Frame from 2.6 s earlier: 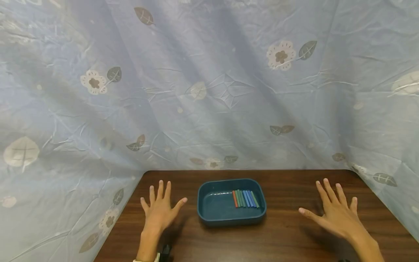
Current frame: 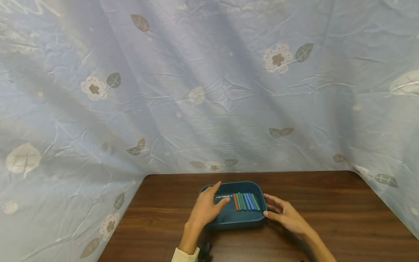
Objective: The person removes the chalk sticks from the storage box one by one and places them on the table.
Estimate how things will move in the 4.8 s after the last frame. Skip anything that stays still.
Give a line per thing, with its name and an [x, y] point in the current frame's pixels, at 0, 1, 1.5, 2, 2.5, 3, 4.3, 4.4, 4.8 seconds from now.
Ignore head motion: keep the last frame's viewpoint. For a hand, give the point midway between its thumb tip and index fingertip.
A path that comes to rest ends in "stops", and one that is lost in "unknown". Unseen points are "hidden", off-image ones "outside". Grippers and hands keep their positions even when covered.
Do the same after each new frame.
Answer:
left hand: [224, 188] [230, 190] [235, 193] [237, 197] [237, 201] [237, 202] [236, 200] [236, 200] [240, 202]

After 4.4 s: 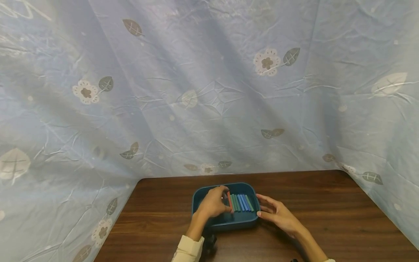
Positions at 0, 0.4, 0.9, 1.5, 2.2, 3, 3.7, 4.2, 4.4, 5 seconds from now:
red chalk stick: [230, 202] [233, 205] [238, 212] [245, 225] [251, 245] [250, 258] stops
left hand: [231, 200] [234, 202] [239, 210] [244, 223] [251, 243] [249, 256] [250, 257] [247, 251] [247, 244] [244, 212]

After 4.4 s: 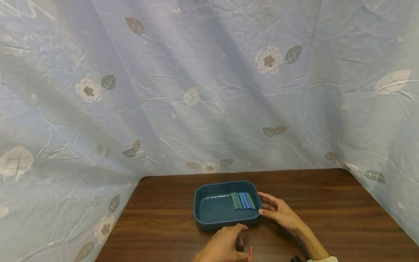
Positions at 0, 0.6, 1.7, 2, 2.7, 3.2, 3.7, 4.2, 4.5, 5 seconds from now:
left hand: [249, 242] [245, 210] [234, 190] [235, 192] [234, 199] stops

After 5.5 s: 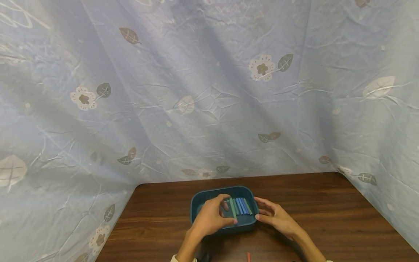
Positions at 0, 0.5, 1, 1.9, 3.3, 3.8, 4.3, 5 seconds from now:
green chalk stick: [233, 210] [236, 221] [239, 234] [246, 255] stops
left hand: [234, 208] [237, 219] [239, 231] [244, 254] [245, 255] [238, 227] [234, 202] [229, 192]

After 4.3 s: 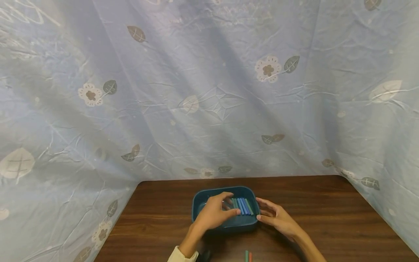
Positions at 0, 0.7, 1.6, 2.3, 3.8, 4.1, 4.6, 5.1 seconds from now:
left hand: [236, 202] [231, 192] [233, 194] [234, 200] stops

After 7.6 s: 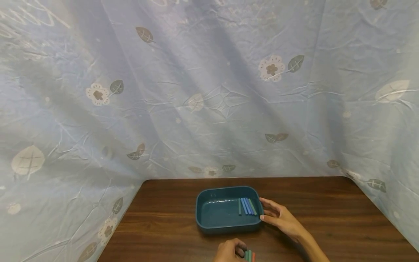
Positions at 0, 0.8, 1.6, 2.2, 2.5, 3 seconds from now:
left hand: [247, 255] [242, 227] [239, 203] stops

